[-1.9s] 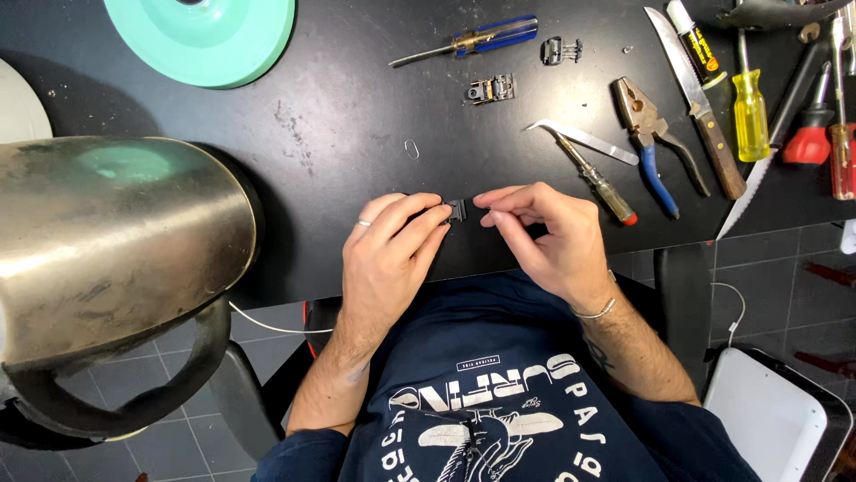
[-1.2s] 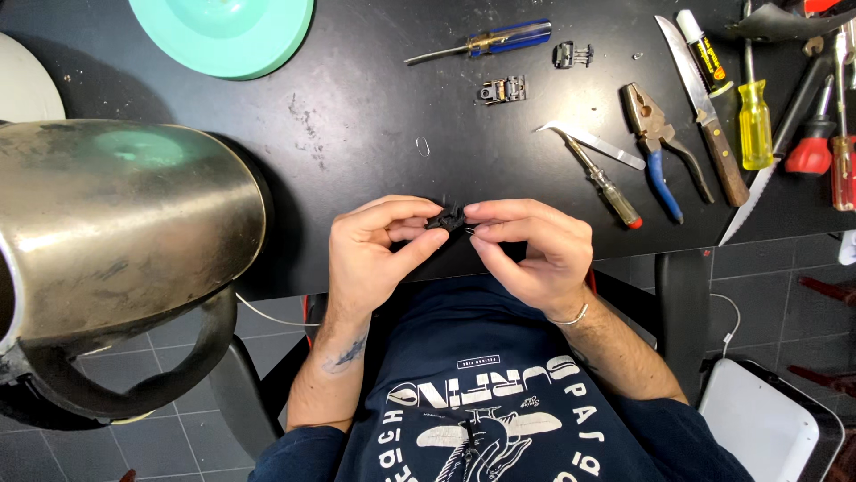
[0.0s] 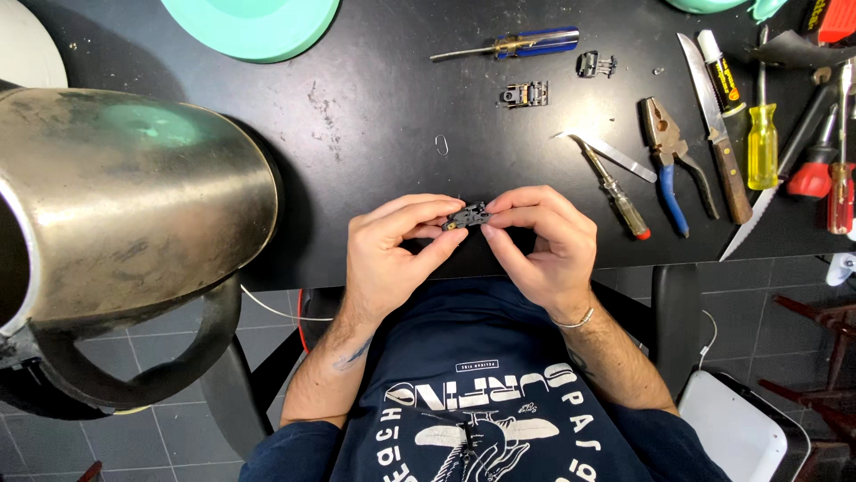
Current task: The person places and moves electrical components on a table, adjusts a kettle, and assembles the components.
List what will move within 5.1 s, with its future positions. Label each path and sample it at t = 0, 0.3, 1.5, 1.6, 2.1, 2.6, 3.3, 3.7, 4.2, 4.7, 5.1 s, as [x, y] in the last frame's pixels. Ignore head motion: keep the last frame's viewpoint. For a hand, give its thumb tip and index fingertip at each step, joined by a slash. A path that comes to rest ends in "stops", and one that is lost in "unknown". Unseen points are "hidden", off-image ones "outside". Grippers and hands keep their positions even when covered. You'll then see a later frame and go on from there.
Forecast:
black switch body with brass contacts: [464, 220] [465, 219] [479, 241] [479, 241] [473, 235] [469, 224] [471, 224] [465, 209] stops
small black plastic switch rocker: [469, 212] [471, 211] [479, 224] [479, 224] [478, 223] [474, 214] [475, 215] [457, 207] [430, 203] [444, 208] [454, 212]
left hand: [466, 231]/[460, 204] [467, 230]/[461, 205] [478, 239]/[478, 221] [478, 241]/[479, 223] [476, 233]/[471, 216] [469, 229]/[461, 210] [473, 236]/[463, 211] [461, 216]/[465, 200] [424, 215]/[433, 214] [436, 217]/[439, 210] [451, 223]/[448, 217]
right hand: [484, 216]/[487, 222] [484, 216]/[487, 222] [477, 224]/[484, 230] [478, 223]/[483, 231] [493, 216]/[497, 213] [496, 213]/[488, 212] [496, 209]/[489, 215] [498, 204]/[504, 202] [494, 205]/[502, 198] [484, 210]/[483, 198] [480, 198]/[473, 195]

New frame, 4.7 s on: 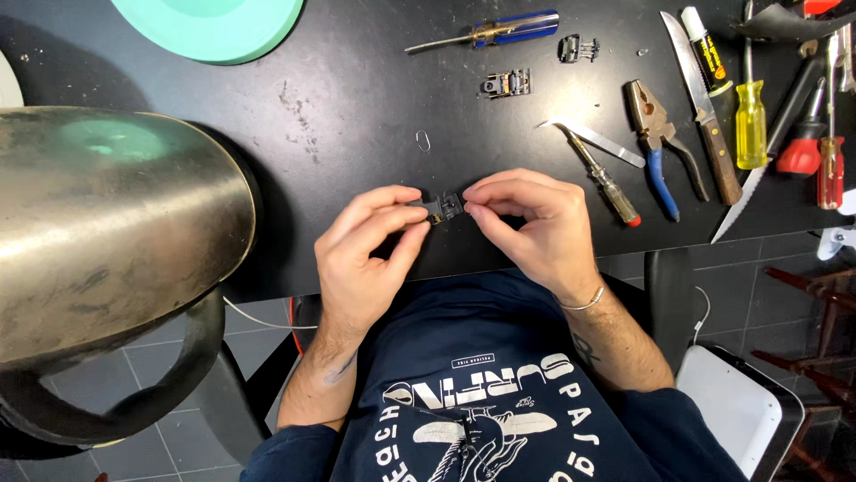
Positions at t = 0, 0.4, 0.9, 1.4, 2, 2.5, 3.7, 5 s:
small black plastic switch rocker: [428, 209] [439, 211] [421, 209] [370, 214] [373, 212] [431, 240] [445, 211] [441, 209]
left hand: [421, 218]/[423, 211] [437, 223]/[433, 218] [427, 224]/[413, 213] [364, 233]/[360, 226] [363, 230]/[362, 229] [436, 249]/[422, 257] [440, 219]/[440, 212] [425, 219]/[439, 201]
right hand: [470, 207]/[468, 195] [465, 195]/[458, 193] [474, 192]/[464, 191] [478, 195]/[470, 200] [473, 200]/[472, 186] [461, 207]/[458, 199] [452, 214]/[443, 188] [452, 219]/[443, 174]

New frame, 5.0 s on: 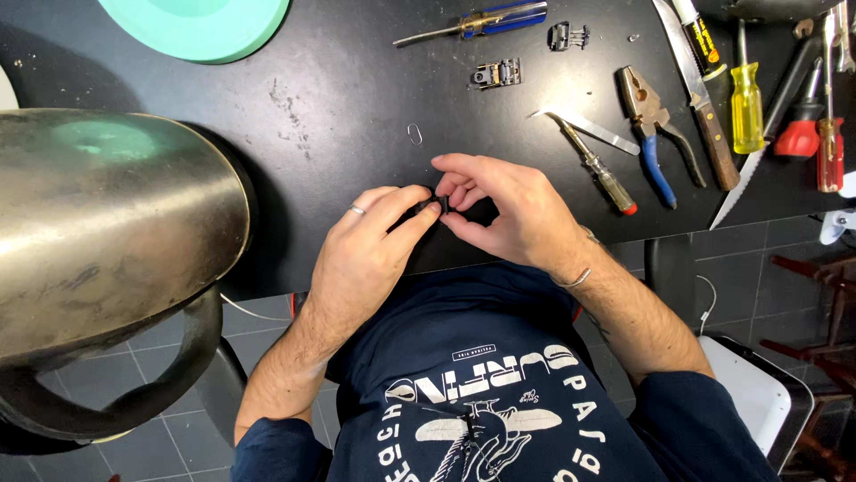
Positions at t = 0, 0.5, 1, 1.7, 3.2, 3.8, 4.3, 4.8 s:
black switch body with brass contacts: [439, 205] [439, 205] [427, 206] [435, 207] [418, 208] [424, 210] [429, 211] [443, 205]
small black plastic switch rocker: [433, 204] [434, 204] [422, 204] [429, 204] [416, 205] [422, 206] [428, 208] [447, 198]
left hand: [417, 213]/[431, 195] [426, 218]/[444, 199] [420, 214]/[433, 201] [423, 209]/[430, 198] [410, 219]/[422, 186] [411, 216]/[419, 200] [414, 217]/[420, 204] [439, 226]/[430, 203]
right hand: [446, 213]/[434, 167] [448, 214]/[435, 173] [441, 208]/[433, 205] [448, 213]/[435, 178] [436, 207]/[433, 212] [434, 207]/[434, 210] [437, 213]/[422, 197] [439, 221]/[450, 178]

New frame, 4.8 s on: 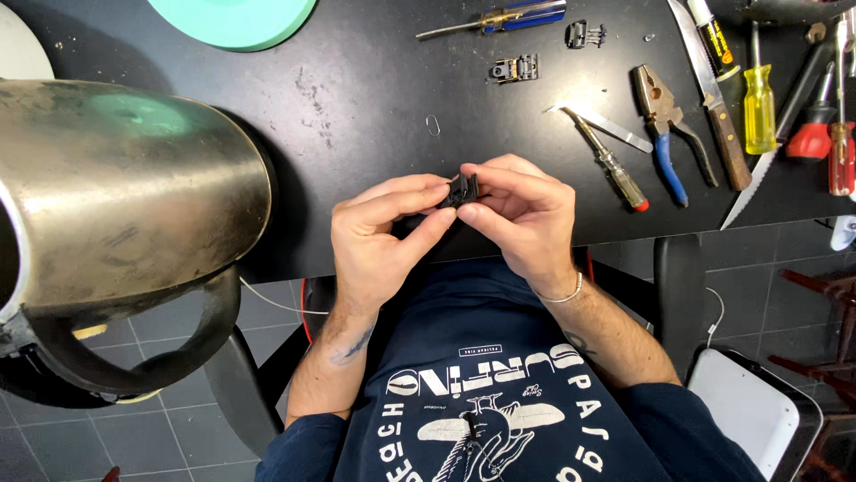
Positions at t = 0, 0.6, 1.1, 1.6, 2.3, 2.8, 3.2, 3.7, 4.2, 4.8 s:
black switch body with brass contacts: [459, 194] [462, 184] [461, 182] [466, 185] [467, 184] [467, 180] [468, 181] [468, 182] [473, 190] [487, 221]
small black plastic switch rocker: [463, 186] [466, 176] [465, 175] [470, 178] [471, 174] [469, 172] [470, 173] [470, 175] [475, 185] [490, 217]
left hand: [455, 213]/[447, 189] [461, 200]/[455, 170] [459, 201]/[455, 171] [463, 202]/[457, 174] [461, 204]/[456, 176] [460, 199]/[455, 173] [459, 198]/[455, 172] [457, 196]/[459, 173] [467, 204]/[466, 185] [468, 212]/[461, 195]
right hand: [454, 210]/[466, 168] [464, 192]/[469, 160] [461, 191]/[470, 163] [468, 192]/[473, 170] [470, 195]/[473, 165] [467, 192]/[468, 158] [470, 191]/[467, 165] [468, 191]/[465, 165] [469, 201]/[469, 168] [470, 234]/[484, 203]

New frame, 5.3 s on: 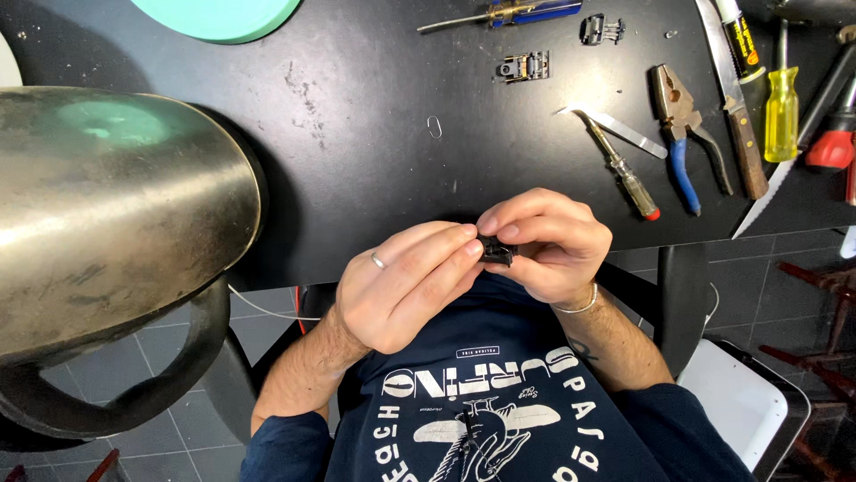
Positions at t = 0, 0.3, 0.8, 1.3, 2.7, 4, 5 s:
black switch body with brass contacts: [496, 252] [498, 245] [489, 258] [491, 250] [470, 255] [460, 208] [460, 212]
small black plastic switch rocker: [499, 248] [500, 240] [497, 262] [493, 246] [473, 251] [460, 199] [460, 204]
left hand: [487, 244]/[481, 247] [487, 247]/[476, 234] [475, 263]/[478, 223] [466, 246]/[476, 233] [470, 253]/[469, 231] [471, 216]/[448, 185] [466, 218]/[452, 180]
right hand: [476, 264]/[498, 241] [483, 257]/[499, 227] [479, 274]/[507, 264] [473, 253]/[491, 242] [482, 242]/[481, 242] [462, 220]/[471, 195] [465, 221]/[467, 203]

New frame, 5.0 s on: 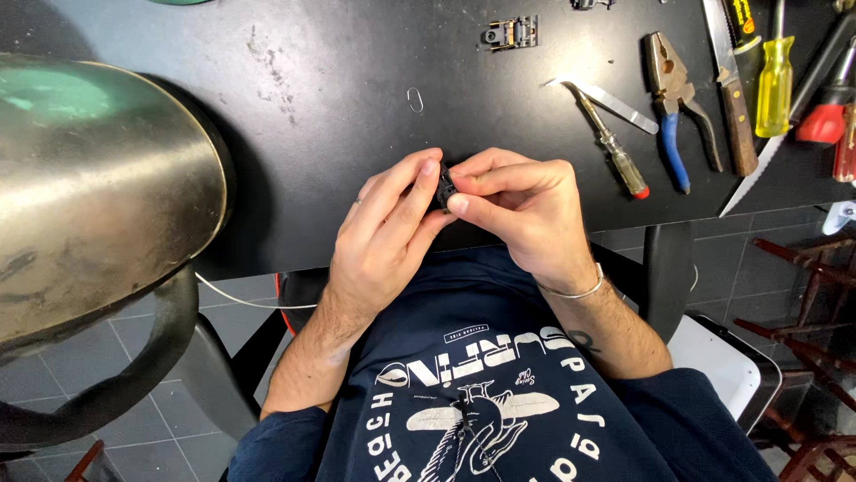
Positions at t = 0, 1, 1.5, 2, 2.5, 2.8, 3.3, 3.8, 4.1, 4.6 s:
small black plastic switch rocker: [445, 183] [430, 193] [442, 195] [442, 198] [445, 198] [445, 198] [452, 184] [455, 182] [446, 172] [438, 182]
left hand: [451, 198]/[436, 157] [448, 207]/[417, 176] [426, 191]/[425, 186] [429, 195]/[429, 186] [426, 194]/[431, 182] [427, 194]/[431, 187] [425, 192]/[427, 180] [431, 207]/[414, 156] [430, 193]/[421, 173] [427, 189]/[412, 180]
right hand: [451, 201]/[453, 182] [436, 222]/[447, 181] [454, 202]/[460, 184] [456, 202]/[461, 185] [459, 202]/[467, 189] [456, 204]/[465, 184] [465, 202]/[473, 180] [469, 194]/[468, 178] [464, 193]/[466, 161] [462, 197]/[464, 180]

